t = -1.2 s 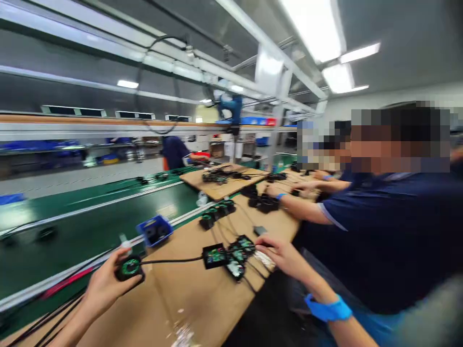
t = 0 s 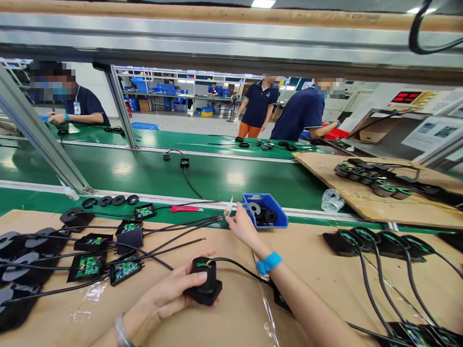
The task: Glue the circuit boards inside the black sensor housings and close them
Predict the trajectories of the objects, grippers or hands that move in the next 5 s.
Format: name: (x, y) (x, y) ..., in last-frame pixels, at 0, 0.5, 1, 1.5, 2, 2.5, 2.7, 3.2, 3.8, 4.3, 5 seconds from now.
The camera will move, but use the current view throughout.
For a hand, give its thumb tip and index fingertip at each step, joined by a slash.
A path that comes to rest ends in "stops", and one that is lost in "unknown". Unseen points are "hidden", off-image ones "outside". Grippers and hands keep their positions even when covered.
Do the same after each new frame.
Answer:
black sensor housing with cable and circuit box: (205, 280) (208, 282) (211, 293) (210, 289) (210, 289) (210, 289) (210, 290) (211, 290) (210, 291) (211, 291) (213, 296)
small white glue bottle: (228, 209) (253, 239) (269, 278) (261, 287) (249, 290) (248, 291) (248, 292) (247, 293) (247, 293) (251, 303) (261, 303)
left hand: (208, 280)/(214, 255) (219, 306)/(215, 267) (213, 298)/(217, 275) (204, 286)/(218, 274) (201, 288)/(219, 275) (201, 288)/(219, 275) (201, 288)/(219, 276) (199, 290)/(220, 277) (200, 289)/(220, 278) (198, 287)/(219, 278) (226, 314)/(218, 279)
right hand: (225, 217)/(226, 209) (254, 236)/(245, 227) (276, 279)/(266, 272) (257, 292)/(255, 282) (245, 298)/(241, 285) (246, 300)/(241, 286) (245, 301)/(240, 288) (244, 300)/(239, 286) (244, 300)/(239, 286) (247, 308)/(243, 294) (258, 309)/(255, 292)

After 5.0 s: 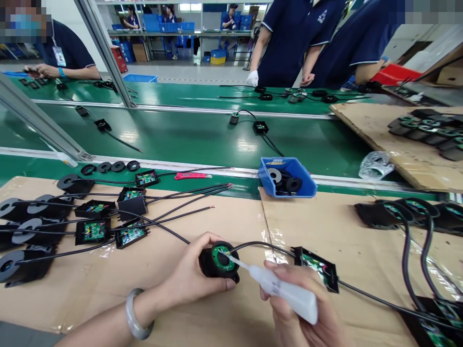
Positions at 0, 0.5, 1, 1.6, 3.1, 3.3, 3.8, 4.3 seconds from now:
black sensor housing with cable and circuit box: (220, 262) (222, 267) (222, 266) (219, 258) (220, 234) (220, 234) hidden hidden
small white glue bottle: (284, 292) (256, 292) (255, 300) (326, 278) (251, 176) (251, 176) (250, 174) (249, 171)
black ring-shaped cover: hidden hidden hidden hidden hidden hidden (300, 175) (294, 189)
left hand: (234, 284)/(226, 250) (242, 298)/(225, 260) (242, 300)/(225, 260) (228, 275)/(221, 248) unknown
right hand: (277, 294)/(275, 276) (249, 290)/(248, 274) (248, 299)/(245, 282) (311, 273)/(319, 262) unknown

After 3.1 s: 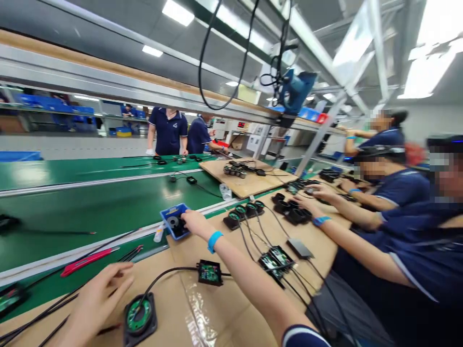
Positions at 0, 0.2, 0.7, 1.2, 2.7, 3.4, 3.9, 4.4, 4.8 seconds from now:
black sensor housing with cable and circuit box: (140, 317) (140, 317) hidden hidden outside stops
small white glue bottle: (159, 233) (159, 233) (155, 233) (149, 232) stops
black ring-shaped cover: hidden hidden (188, 219) (178, 234) (134, 337) (138, 333) stops

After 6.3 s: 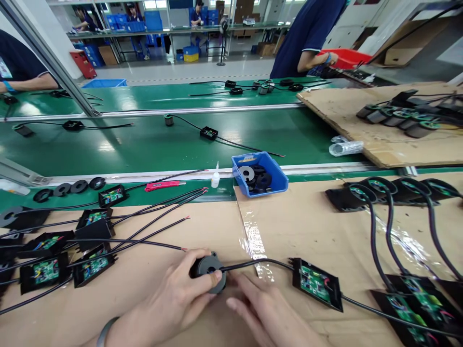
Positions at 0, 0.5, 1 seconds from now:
black sensor housing with cable and circuit box: (208, 273) (217, 279) (217, 290)
black ring-shaped cover: (210, 272) (218, 283) (218, 291)
left hand: (208, 284)/(220, 275) (216, 275)/(222, 243) (220, 272)/(234, 255)
right hand: (231, 291)/(221, 277) (226, 285)/(215, 251) (226, 289)/(213, 256)

